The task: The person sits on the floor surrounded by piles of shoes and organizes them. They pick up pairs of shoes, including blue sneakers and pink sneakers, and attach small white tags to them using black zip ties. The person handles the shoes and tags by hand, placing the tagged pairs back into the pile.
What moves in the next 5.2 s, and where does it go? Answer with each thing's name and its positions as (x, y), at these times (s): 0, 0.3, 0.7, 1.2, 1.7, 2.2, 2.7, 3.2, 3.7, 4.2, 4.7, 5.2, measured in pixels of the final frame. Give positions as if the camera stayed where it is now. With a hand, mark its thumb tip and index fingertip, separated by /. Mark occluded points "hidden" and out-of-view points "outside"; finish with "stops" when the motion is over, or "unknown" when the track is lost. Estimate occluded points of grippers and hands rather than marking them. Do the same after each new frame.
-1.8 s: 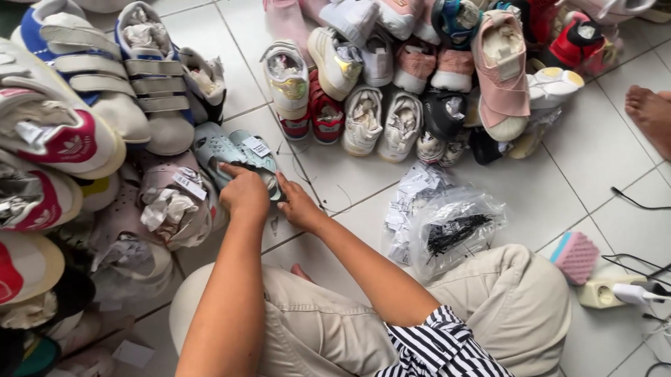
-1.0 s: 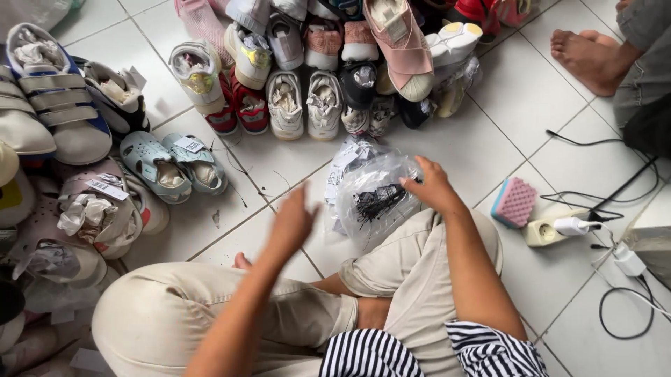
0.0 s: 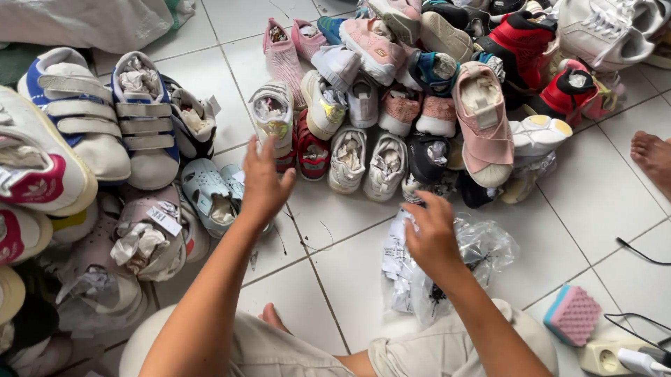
pink slip-on sneaker: (483, 124) (483, 124) (483, 124) (483, 124) (478, 129) (360, 195) (332, 226) (339, 219) (336, 217) (350, 222) stops
white strap sneaker with iridescent heel: (273, 115) (273, 115) (276, 106) (284, 117) (285, 124) stops
small blue and teal shoe: (432, 69) (432, 69) (432, 69) (432, 69) (432, 69) (432, 69) (432, 69) (432, 69) (432, 69) (432, 69) (436, 82) (354, 301)
small blue and teal shoe: hidden hidden hidden hidden hidden (477, 90) (477, 90) (477, 90) (477, 90) (484, 86) (494, 93) (359, 248)
left hand: (292, 174)/(275, 136) (296, 159)/(269, 112) (282, 160)/(279, 143) (291, 163)/(283, 141) (296, 167)/(276, 129) (342, 225)/(330, 165) (306, 238)/(305, 210) (312, 220)/(312, 197) (304, 216)/(308, 192) (363, 143)/(373, 111) (404, 101)/(419, 78) (338, 315)/(342, 286)
right hand: (408, 218)/(403, 206) (335, 150)/(341, 123) (330, 130)/(342, 110) (413, 124)/(421, 95) (460, 158)/(502, 131) (378, 222)/(389, 183) (347, 250)/(347, 211) (344, 247)/(349, 205) (338, 244)/(345, 207) (464, 120)/(476, 111) (472, 116)/(494, 107) (372, 278)/(377, 237)

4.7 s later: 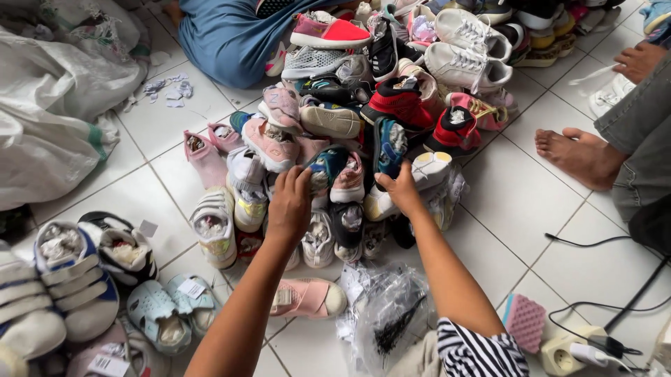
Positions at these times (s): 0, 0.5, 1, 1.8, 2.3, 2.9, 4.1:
pink slip-on sneaker: (304, 298) (304, 298) (301, 291) (297, 265) (308, 238) (312, 217) (312, 217)
small blue and teal shoe: (325, 168) (320, 373) outside outside outside outside outside
small blue and teal shoe: (389, 150) (308, 325) (302, 351) (302, 351) (302, 351) (298, 352) outside
left hand: (307, 186)/(308, 170) outside/(304, 363) (274, 357)/(263, 337) (272, 295)/(260, 279) (272, 274)/(248, 253) outside/(308, 335) outside/(360, 361)
right hand: (377, 173)/(397, 156) (328, 349)/(323, 307) (339, 306)/(347, 285) (332, 261)/(325, 246) (350, 242)/(341, 220) (407, 331)/(399, 322) (388, 315)/(386, 309)

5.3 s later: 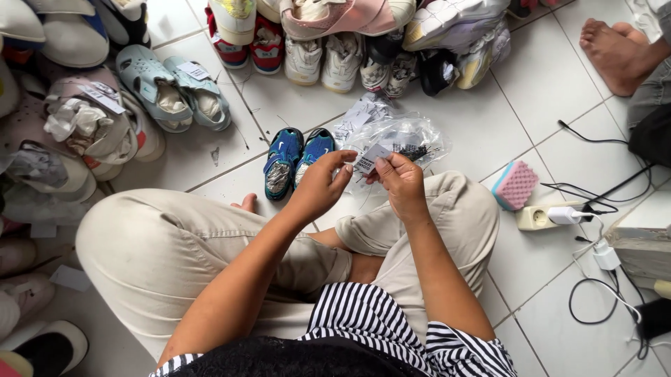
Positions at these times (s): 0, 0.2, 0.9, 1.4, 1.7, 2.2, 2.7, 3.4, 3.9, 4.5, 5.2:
small white printed tag: (371, 159) (377, 156) (371, 154) (358, 152) (353, 154) (353, 160) (351, 170) (354, 171) (348, 167) (351, 171) (369, 168)
left hand: (351, 167)/(357, 157) (332, 157)/(343, 152) (304, 138)/(306, 126) (343, 157)/(343, 156) (336, 151)/(338, 154) (346, 159)/(349, 154) (347, 163)/(349, 155) (346, 160)/(347, 160) (341, 157)/(341, 159) (344, 162)/(343, 161) (372, 175)/(373, 169)
right hand: (379, 158)/(373, 164) (386, 155)/(379, 162) (384, 152)/(382, 159) (363, 158)/(355, 162) (360, 159)/(352, 158) (361, 162)/(359, 160) (360, 162)/(357, 159) (370, 159)/(363, 159) (371, 157)/(362, 162) (385, 156)/(381, 163) (417, 152)/(415, 154)

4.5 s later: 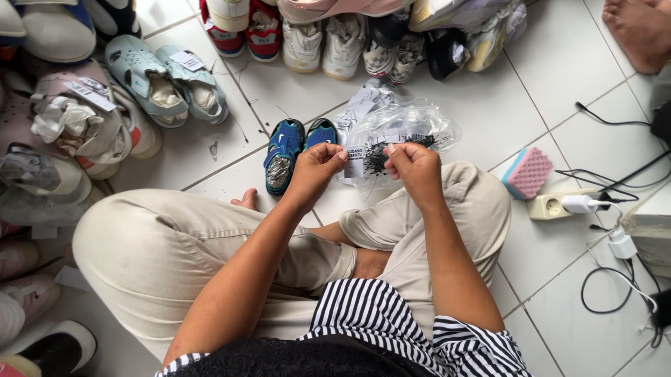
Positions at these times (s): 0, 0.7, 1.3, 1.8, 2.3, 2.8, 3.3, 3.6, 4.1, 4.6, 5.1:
clear plastic bag of zip ties and tags: (403, 138) (393, 140) (383, 148) (389, 146) (388, 136) (393, 133) (397, 138) stops
small white printed tag: (354, 162) (374, 159) (370, 151) hidden hidden hidden (389, 143) (405, 143) (394, 141) (397, 152) (318, 162)
left hand: (347, 153)/(346, 151) (376, 166)/(377, 159) (360, 174)/(363, 163) (363, 166)/(368, 146) (371, 157)/(378, 132) (369, 146)/(373, 126) (372, 137)/(373, 138) (365, 139)/(365, 134) (378, 148)/(378, 150) (394, 182)/(384, 163) (312, 165)/(314, 161)
right hand: (390, 146)/(386, 153) (424, 140)/(421, 142) (402, 136)/(397, 137) (422, 140)/(415, 139) (397, 132)/(400, 140) (404, 147)/(404, 161) (398, 146)/(398, 154) (414, 146)/(410, 151) (414, 145)/(414, 142) (406, 149)/(406, 159) (359, 157)/(357, 161)

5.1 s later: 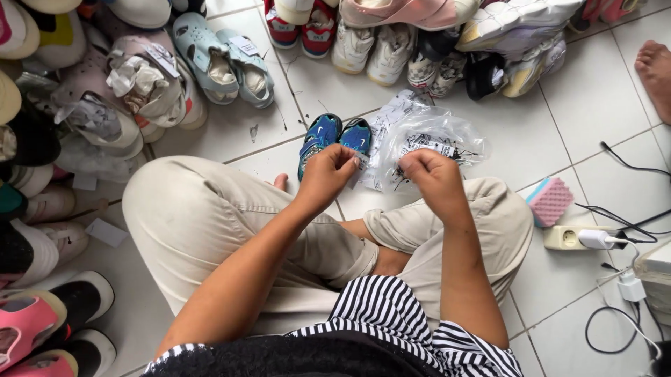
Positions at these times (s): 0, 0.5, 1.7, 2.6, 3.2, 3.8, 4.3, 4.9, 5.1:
left hand: (355, 161)/(356, 158) (359, 154)/(359, 155) (359, 155)/(361, 160) (363, 161)/(366, 160) (359, 156)/(367, 158) (364, 164)/(363, 167) (366, 170)/(370, 167) (365, 169)/(365, 171) (365, 165)/(363, 167)
right hand: (403, 160)/(400, 163) (376, 175)/(371, 167) (369, 170)/(368, 163) (372, 171)/(371, 173) stops

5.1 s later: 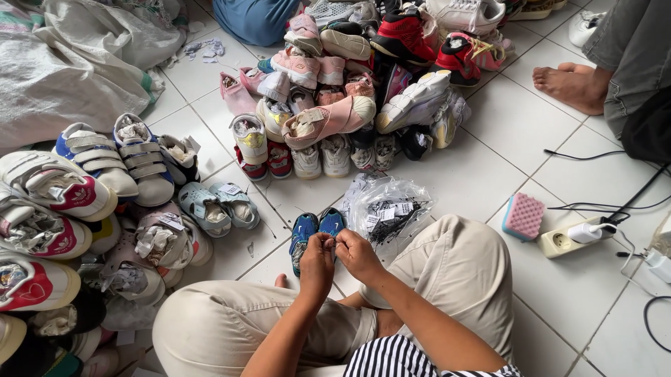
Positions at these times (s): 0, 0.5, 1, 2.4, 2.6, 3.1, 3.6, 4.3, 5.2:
small white printed tag: hidden hidden hidden (337, 246) (335, 246) (351, 253) stops
left hand: (328, 240)/(328, 241) (327, 241)/(329, 245) (322, 237)/(329, 237) (305, 231)/(311, 229) (303, 234)/(307, 227) (307, 230)/(310, 228) (332, 241)/(332, 238) (325, 239)/(327, 241) (322, 245)/(315, 238)
right hand: (339, 244)/(339, 247) (338, 245)/(337, 248) (338, 238)/(336, 241) (336, 248)/(337, 240) (344, 242)/(342, 238) (352, 227)/(342, 226) (341, 236)/(341, 228) (343, 234)/(341, 230) (348, 233)/(349, 236)

